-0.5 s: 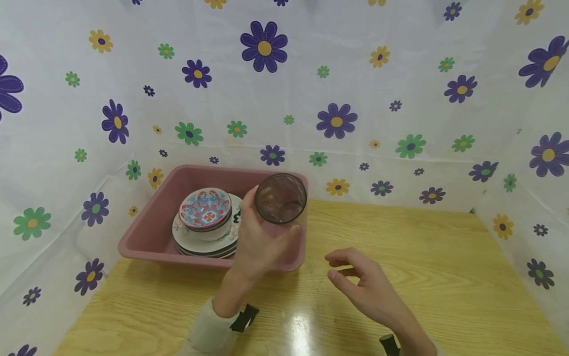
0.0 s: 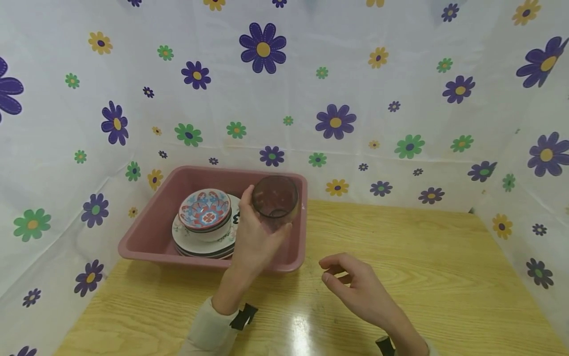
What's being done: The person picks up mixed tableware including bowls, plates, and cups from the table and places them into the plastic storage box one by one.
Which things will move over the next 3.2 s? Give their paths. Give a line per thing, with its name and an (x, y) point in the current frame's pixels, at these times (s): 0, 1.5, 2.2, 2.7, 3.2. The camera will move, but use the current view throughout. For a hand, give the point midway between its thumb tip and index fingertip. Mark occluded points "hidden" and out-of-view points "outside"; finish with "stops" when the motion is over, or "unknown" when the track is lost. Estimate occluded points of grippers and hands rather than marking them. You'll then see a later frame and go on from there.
translucent dark purple cup: (275, 202) (285, 220) (282, 221) (276, 218) hidden
left hand: (265, 204) (271, 220) (268, 222) (264, 219) unknown
right hand: (309, 264) (308, 265) (307, 267) (297, 266) unknown

